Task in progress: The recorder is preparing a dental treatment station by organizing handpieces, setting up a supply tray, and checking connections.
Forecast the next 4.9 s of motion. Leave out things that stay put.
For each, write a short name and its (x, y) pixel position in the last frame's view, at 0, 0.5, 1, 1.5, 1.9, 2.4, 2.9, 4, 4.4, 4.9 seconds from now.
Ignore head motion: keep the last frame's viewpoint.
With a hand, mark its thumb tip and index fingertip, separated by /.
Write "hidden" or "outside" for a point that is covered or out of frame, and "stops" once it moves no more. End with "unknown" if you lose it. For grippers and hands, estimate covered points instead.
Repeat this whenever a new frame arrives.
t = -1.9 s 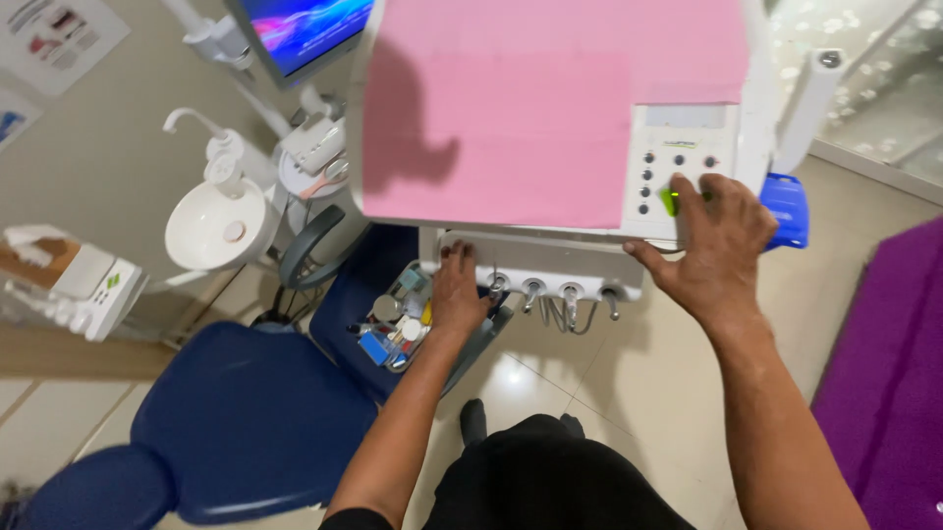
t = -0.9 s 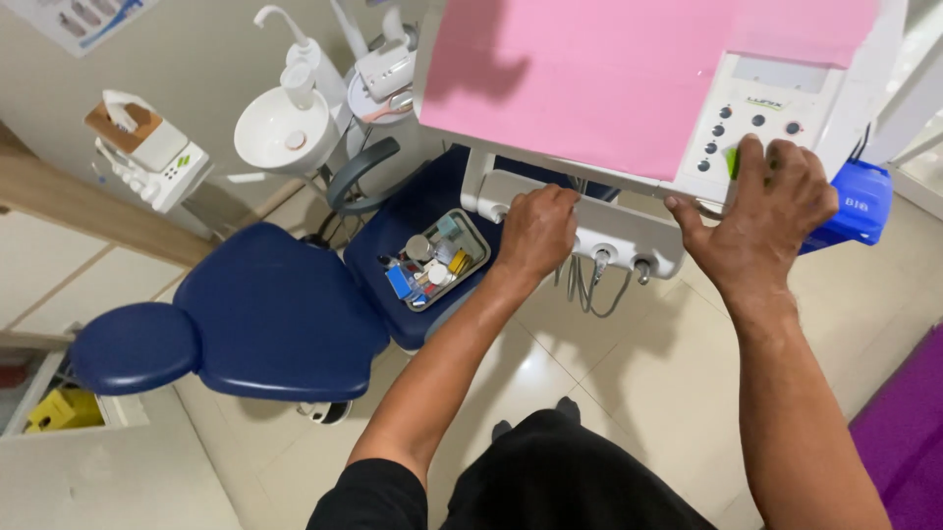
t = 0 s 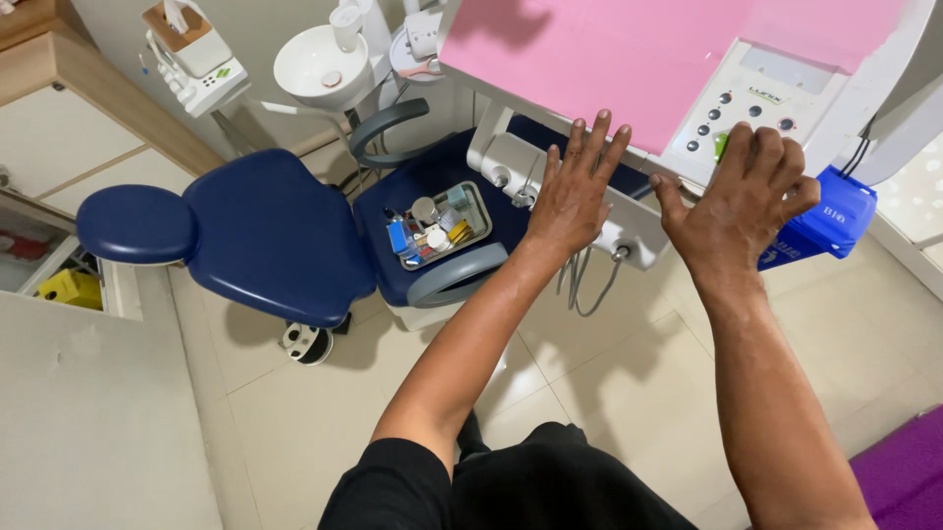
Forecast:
left hand: (603, 200)/(627, 127) (612, 190)/(621, 131) (621, 181)/(628, 141) (622, 180)/(628, 144) (626, 181)/(633, 142) (632, 188)/(633, 144) (632, 187)/(634, 144) (637, 185)/(636, 140) stops
right hand: (666, 192)/(735, 148) (665, 188)/(739, 149) (685, 190)/(742, 158) (694, 184)/(745, 158) (694, 184)/(744, 159) (686, 183)/(747, 151) (683, 182)/(748, 147) (686, 176)/(750, 145) (691, 176)/(751, 144) (694, 175)/(760, 141)

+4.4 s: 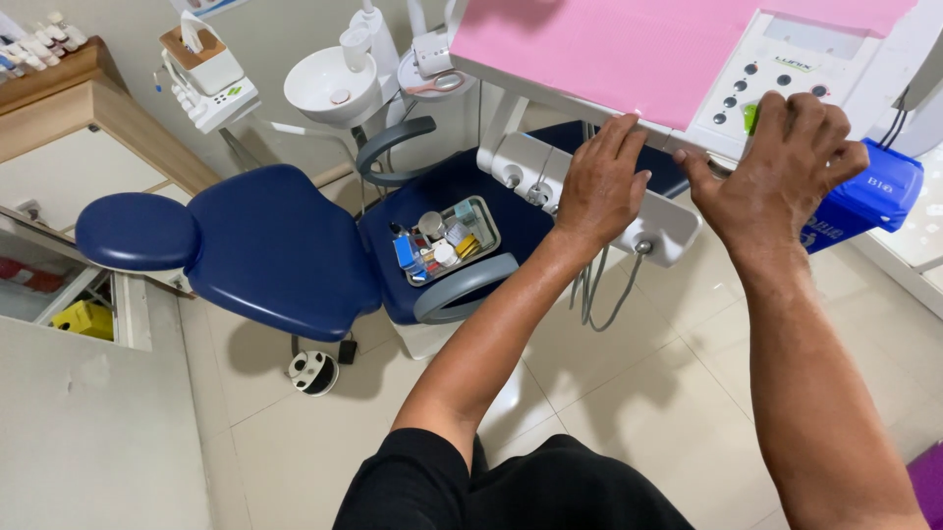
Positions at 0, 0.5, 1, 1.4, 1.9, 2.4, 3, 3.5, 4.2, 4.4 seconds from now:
dental instrument table with pink cover: (670, 52) (670, 52) (670, 52) (670, 52) outside outside outside outside outside outside
left hand: (647, 176)/(642, 130) (651, 176)/(647, 129) (636, 178)/(642, 128) (532, 45)/(518, 20) outside outside outside (517, 7)/outside (518, 19)/outside (518, 22)/outside
right hand: (700, 166)/(760, 131) (703, 165)/(768, 128) (711, 162)/(805, 103) (879, 87)/(903, 72) outside/(927, 1) (887, 15)/outside (847, 59)/(886, 44) (838, 73)/(877, 56) (827, 86)/(863, 70) (822, 89)/(858, 74)

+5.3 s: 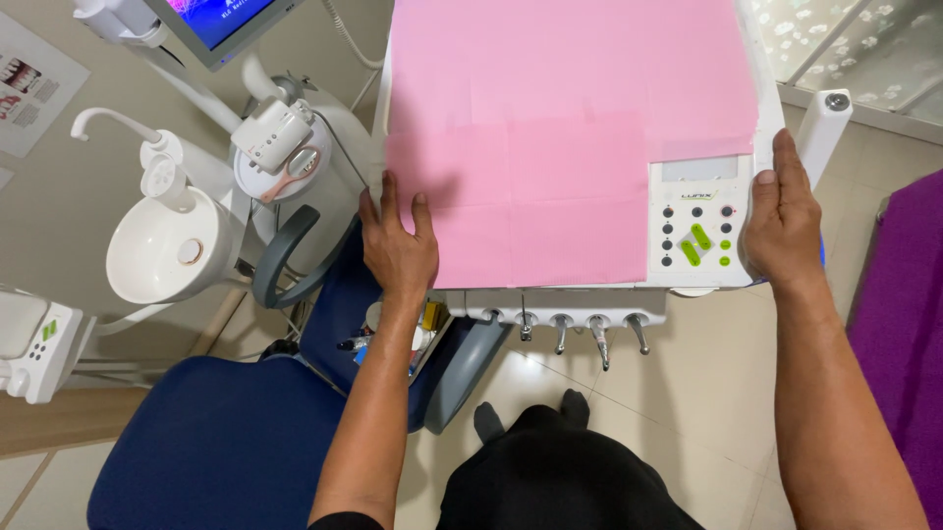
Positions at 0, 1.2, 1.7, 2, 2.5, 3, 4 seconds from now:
dental instrument table with pink cover: (572, 132) (561, 134) (559, 139) (564, 128) (567, 131) (567, 134) (591, 144)
left hand: (421, 198)/(389, 170) (431, 206)/(401, 179) (438, 207)/(408, 183) (438, 205)/(407, 179) (434, 206)/(403, 179) (430, 205)/(399, 180) (405, 216)/(374, 190)
right hand: (765, 173)/(784, 134) (758, 186)/(776, 152) (758, 189)/(772, 153) (758, 188)/(772, 152) (754, 186)/(770, 150) (751, 188)/(767, 152) (760, 199)/(781, 158)

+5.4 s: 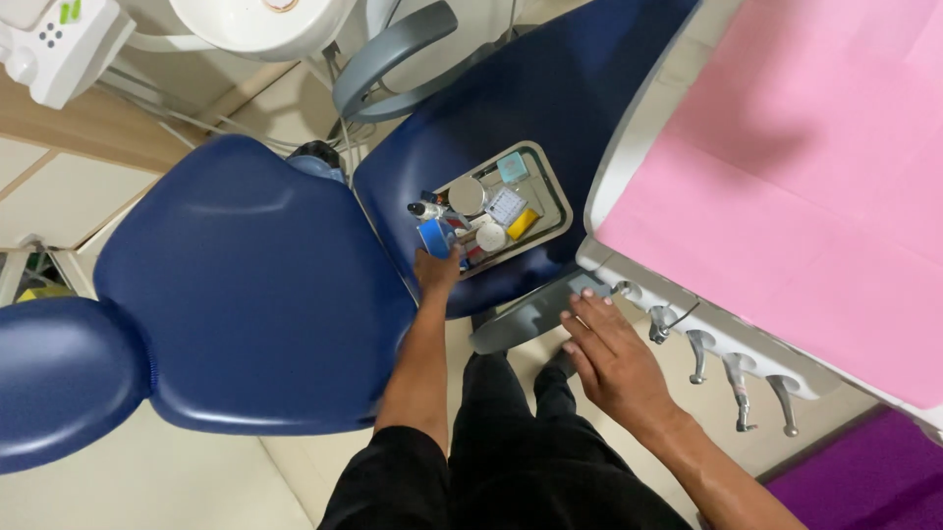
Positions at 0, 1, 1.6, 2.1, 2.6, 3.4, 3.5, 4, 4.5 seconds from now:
steel supply tray: (494, 211) (493, 211) (493, 211) (470, 216) (417, 263) (702, 382) (766, 371) outside outside
left hand: (458, 245)/(427, 249) (413, 223)/(435, 231) (415, 220)/(441, 228) (379, 211)/(398, 230) (258, 225)/(324, 248) (491, 240)/(531, 273) (621, 207)/(626, 240) outside outside
right hand: (567, 345)/(565, 315) (534, 183)/(552, 177) (542, 177)/(553, 171) (537, 182)/(546, 176) (528, 236)/(529, 231) (920, 444)/(891, 421) outside outside outside

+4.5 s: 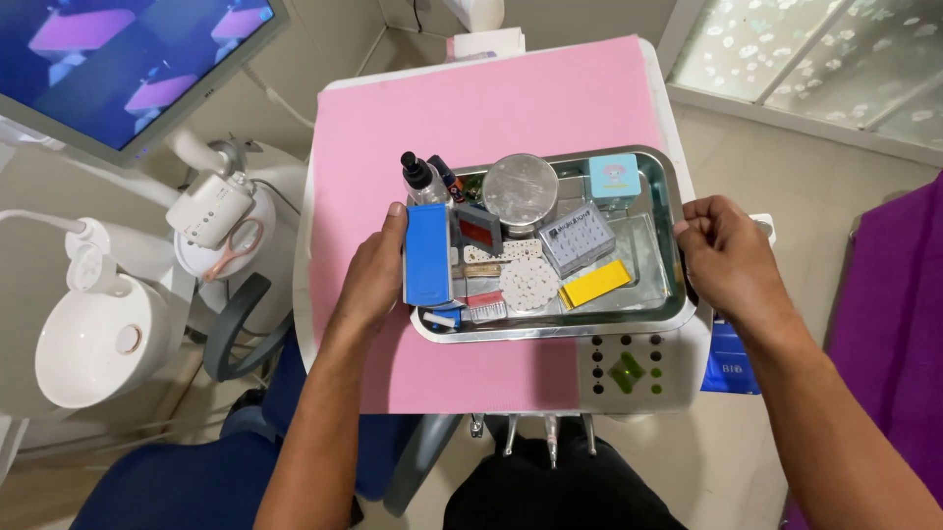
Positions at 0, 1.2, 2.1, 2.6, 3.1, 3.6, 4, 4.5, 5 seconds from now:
left hand: (392, 205)/(430, 250) (318, 420)/(316, 417) (445, 419)/(441, 406) (454, 404)/(451, 389) (209, 418)/(198, 413) (489, 294)/(476, 267) (371, 278)/(370, 242) (374, 275)/(397, 253) (385, 269)/(410, 245)
right hand: (680, 227)/(680, 220) (613, 453)/(606, 449) (655, 410)/(654, 406) (669, 391)/(670, 394) (864, 382)/(853, 379) (576, 292)/(573, 249) (637, 249)/(639, 217) (640, 229)/(643, 205) (639, 234)/(643, 208)

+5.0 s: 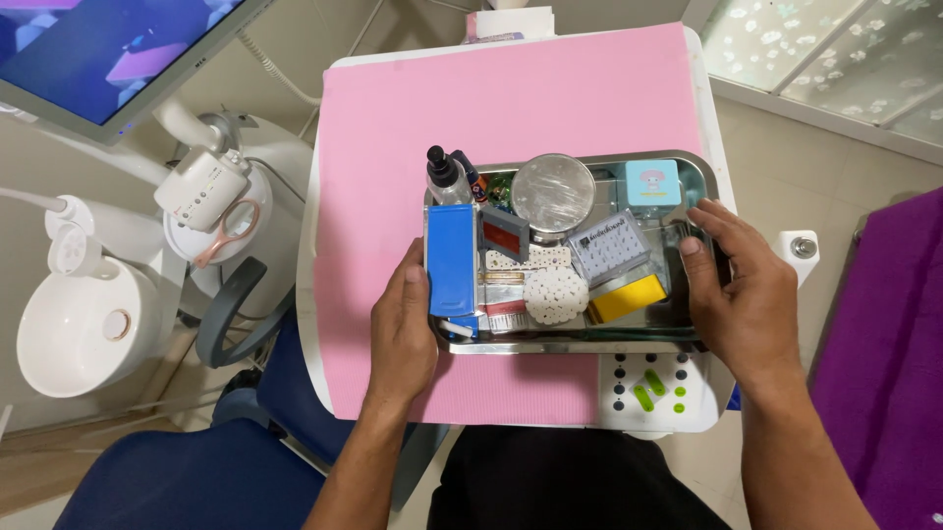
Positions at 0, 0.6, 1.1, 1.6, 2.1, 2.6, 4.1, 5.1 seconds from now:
clear spray bottle with black cap: (446, 177) (446, 177) (446, 177) (450, 153) (518, 47) (479, 44) (488, 52) (488, 52)
round steel lidded canister: (553, 194) (553, 194) (553, 194) (553, 194) (553, 194) (553, 194) (564, 180) (542, 93)
left hand: (412, 268)/(435, 239) (491, 353)/(410, 222) (481, 331)/(407, 185) (468, 332)/(397, 177) (383, 197)/(370, 140) (422, 204)/(424, 164) (444, 196)/(450, 167) (451, 192)/(458, 157)
right hand: (688, 240)/(692, 211) (641, 254)/(656, 202) (468, 197)/(466, 133) (435, 151)/(430, 126) outside (467, 1)/outside (578, 231)/(528, 136) (544, 141)/(537, 46)

